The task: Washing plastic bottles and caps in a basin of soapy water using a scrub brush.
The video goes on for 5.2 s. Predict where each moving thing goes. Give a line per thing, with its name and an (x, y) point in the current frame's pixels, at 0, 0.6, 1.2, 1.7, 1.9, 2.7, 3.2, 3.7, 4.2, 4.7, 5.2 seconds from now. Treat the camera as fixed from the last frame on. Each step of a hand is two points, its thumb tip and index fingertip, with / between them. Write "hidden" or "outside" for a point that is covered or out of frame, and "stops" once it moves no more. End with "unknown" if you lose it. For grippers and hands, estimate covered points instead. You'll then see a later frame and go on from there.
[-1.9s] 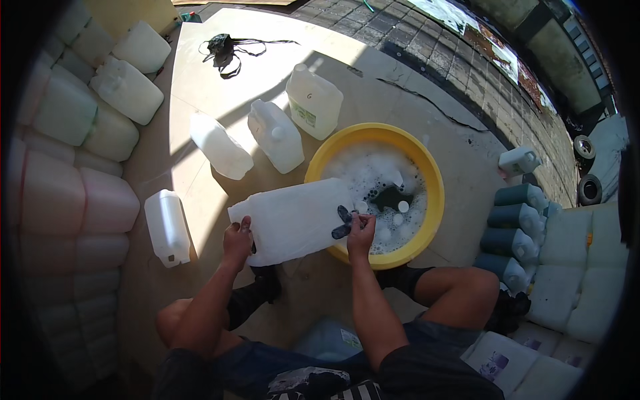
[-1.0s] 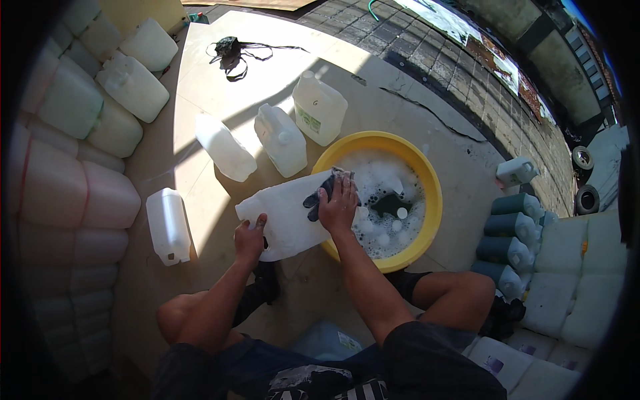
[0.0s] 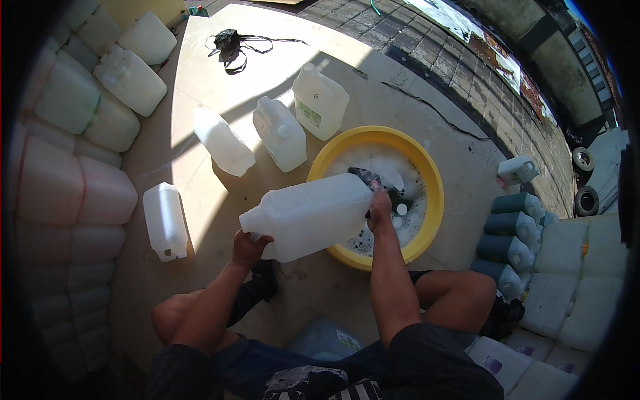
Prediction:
white plastic jerrycan with green label: (308, 216) (301, 231) (287, 225) (267, 228) (248, 209) (267, 177) stops
white plastic jerrycan with green label: (224, 142) (224, 142) (224, 142) (224, 142) (224, 142) (224, 142) (216, 136) (204, 200) (211, 194) (249, 209) (224, 218)
white plastic jerrycan with label: (165, 222) (165, 222) (165, 222) (165, 222) (165, 222) (165, 222) (165, 222) (165, 222) (171, 229) (173, 253) (183, 240)
dark scrubbing glove: (366, 179) (332, 210) (338, 209) (310, 200) (342, 230) (376, 231) (369, 233) (363, 235) stops
white screw cap: hidden hidden hidden hidden hidden hidden hidden hidden hidden (116, 256) (126, 238)
left hand: (274, 238)/(262, 224) (272, 248)/(273, 239) (248, 207)/(245, 204) (257, 217)/(244, 192) (222, 193)/(209, 177) (248, 151)/(234, 139) (240, 150)/(210, 149) (231, 232)/(211, 225) (199, 263)/(192, 255) (168, 258)/(164, 260) (188, 239)/(181, 239)
right hand: (375, 185)/(364, 184) (340, 217)/(338, 211) (335, 229)/(335, 199) (315, 203)/(306, 204) (355, 221)/(345, 220) (382, 232)/(387, 224) (350, 227)/(358, 211) (215, 232)/(209, 209) (230, 228)/(235, 200) (281, 237)/(288, 214) (201, 234)/(203, 206)

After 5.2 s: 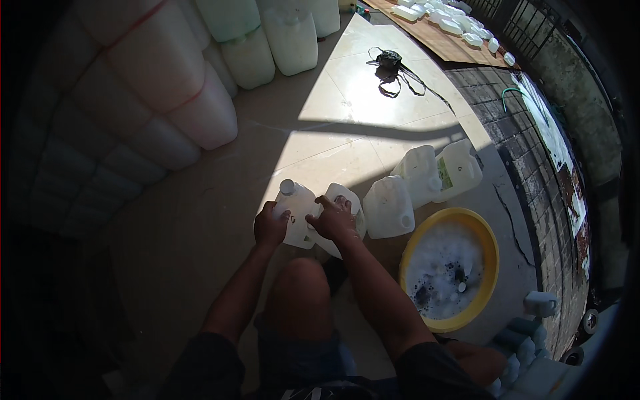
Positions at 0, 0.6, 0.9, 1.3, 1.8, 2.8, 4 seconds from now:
white plastic jerrycan with green label: (340, 218) (347, 215) (358, 212) (349, 215) (351, 224) (433, 273) (429, 286)
white plastic jerrycan with label: (295, 214) (305, 210) (323, 200) (309, 210) (298, 233) stops
dark scrubbing glove: (422, 295) (422, 295) (422, 295) (422, 295) (421, 294) (490, 273) (473, 292)
white screw cap: (287, 187) (298, 186) (319, 176) (310, 184) (297, 215) stops
left hand: (288, 212)/(277, 207) (300, 211)/(288, 200) (314, 201)/(304, 188) (296, 203)/(287, 188) (325, 217)/(343, 205) (427, 274)/(426, 252) (443, 293)/(447, 271)
right hand: (311, 219)/(327, 196) (321, 237)/(345, 208) (347, 224)/(369, 199) (350, 242)/(357, 219) (431, 290)/(436, 286) (480, 284)/(486, 266) (454, 294)/(471, 285)

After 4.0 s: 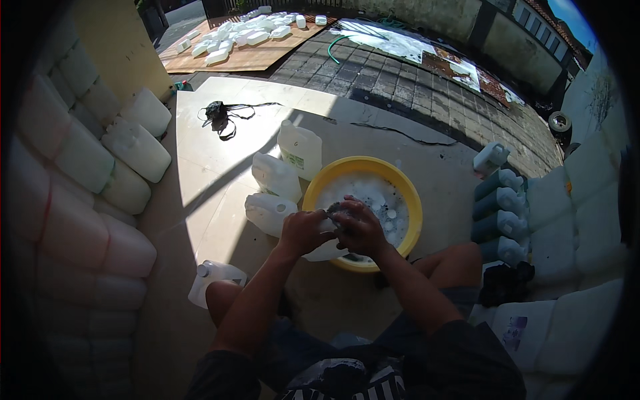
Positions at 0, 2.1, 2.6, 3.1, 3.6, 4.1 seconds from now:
white plastic jerrycan with green label: (325, 240) (323, 237) (318, 238) (339, 231) (319, 236) (320, 233)
dark scrubbing glove: (338, 216) (338, 240) (331, 234) (305, 236) (363, 208) (380, 235)
left hand: (335, 236)/(323, 220) (320, 220)/(314, 217) (309, 221)/(305, 220) (311, 254)/(297, 228) (297, 260)/(289, 249) (294, 263)/(285, 251)
right hand: (337, 229)/(335, 213) (331, 243)/(329, 218) (324, 235)/(331, 219) (298, 240)/(304, 229) (369, 209)/(368, 204) (383, 236)/(384, 233)

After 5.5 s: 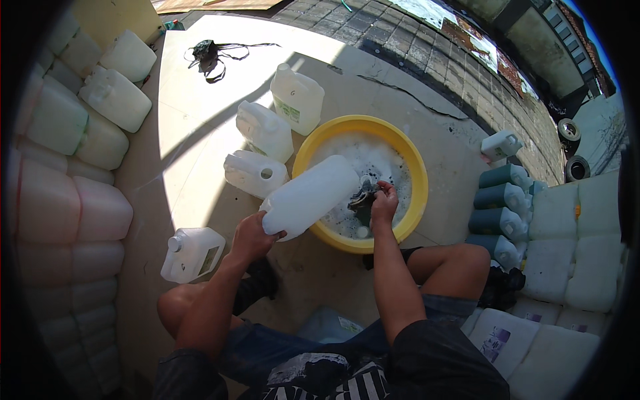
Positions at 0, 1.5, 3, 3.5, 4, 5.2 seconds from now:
white plastic jerrycan with green label: (310, 197) (301, 211) (309, 205) (309, 214) (301, 212) (297, 219)
dark scrubbing glove: (364, 204) (328, 190) (281, 214) (305, 217) (294, 217) (342, 204)
left hand: (284, 234)/(274, 221) (289, 238)/(278, 228) (269, 220)/(279, 225) (275, 222)/(278, 234) (265, 225)/(265, 233) (273, 231)/(269, 236)
right hand: (376, 191)/(378, 183) (337, 180)/(339, 166) (285, 230)/(287, 206) (306, 227)/(311, 214) (286, 230)/(295, 206) (330, 193)/(341, 181)

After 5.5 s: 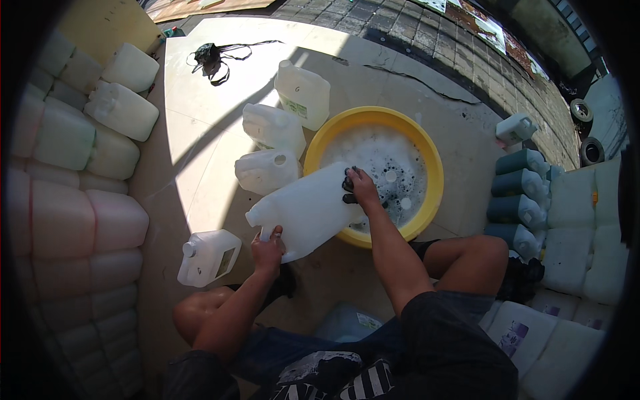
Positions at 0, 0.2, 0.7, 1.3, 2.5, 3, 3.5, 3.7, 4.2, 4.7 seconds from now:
white plastic jerrycan with green label: (305, 211) (310, 210) (311, 207) (316, 209) (319, 217) (316, 215) (322, 230) (325, 232) (307, 205) (314, 220)
dark scrubbing glove: (350, 187) (365, 217) (360, 227) (397, 156) (359, 180) (351, 200) (347, 228) (346, 249) (329, 199) (343, 200)
left hand: (279, 226)/(276, 231) (279, 225)/(276, 230) (286, 224)/(280, 226) (293, 238)/(281, 222) (294, 237)/(288, 221) (305, 233)/(293, 216) (334, 238)/(325, 208) (337, 251)/(330, 216) (322, 239)/(299, 185) (308, 252)/(305, 191)
right hand: (349, 174)/(351, 172) (362, 195)/(360, 191) (372, 193)/(362, 197) (398, 151)/(399, 149) (353, 179)/(352, 171) (355, 183)/(340, 171) (363, 206)/(355, 183) (346, 255)/(353, 228) (328, 207)/(331, 185) (332, 196)/(347, 169)

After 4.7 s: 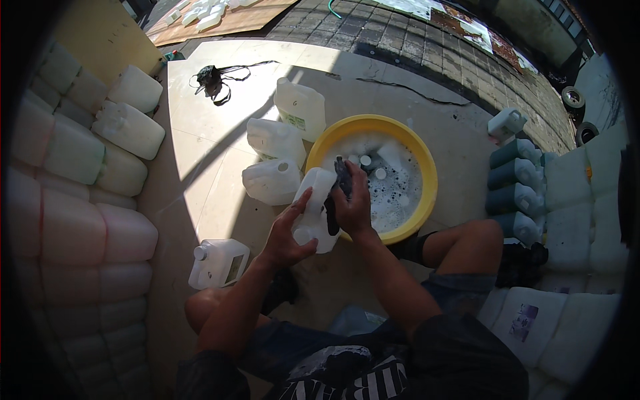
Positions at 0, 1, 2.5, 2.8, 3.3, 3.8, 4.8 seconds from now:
white plastic jerrycan with green label: (315, 210) (301, 211) (225, 187) stops
white plastic jerrycan with label: (219, 263) (219, 263) (217, 261) (206, 250) (325, 214) (324, 211) (322, 208)
dark scrubbing glove: (339, 190) (346, 218) (379, 204) (380, 213) stops
white screw cap: (200, 253) hidden (202, 255) (203, 218) (350, 190) (350, 191) (363, 171)
left hand: (312, 242)/(306, 186) (269, 222)/(263, 222) (210, 277)/(197, 265) (199, 245)/(185, 235) (329, 207)/(315, 189) (326, 207)/(316, 188) (320, 214)/(312, 194)
right hand: (330, 190)/(342, 166) (353, 204)/(343, 205) (374, 210)/(388, 199) (373, 167)/(378, 163) (340, 197)/(348, 174) (359, 200)/(340, 176) (372, 184)/(351, 165)

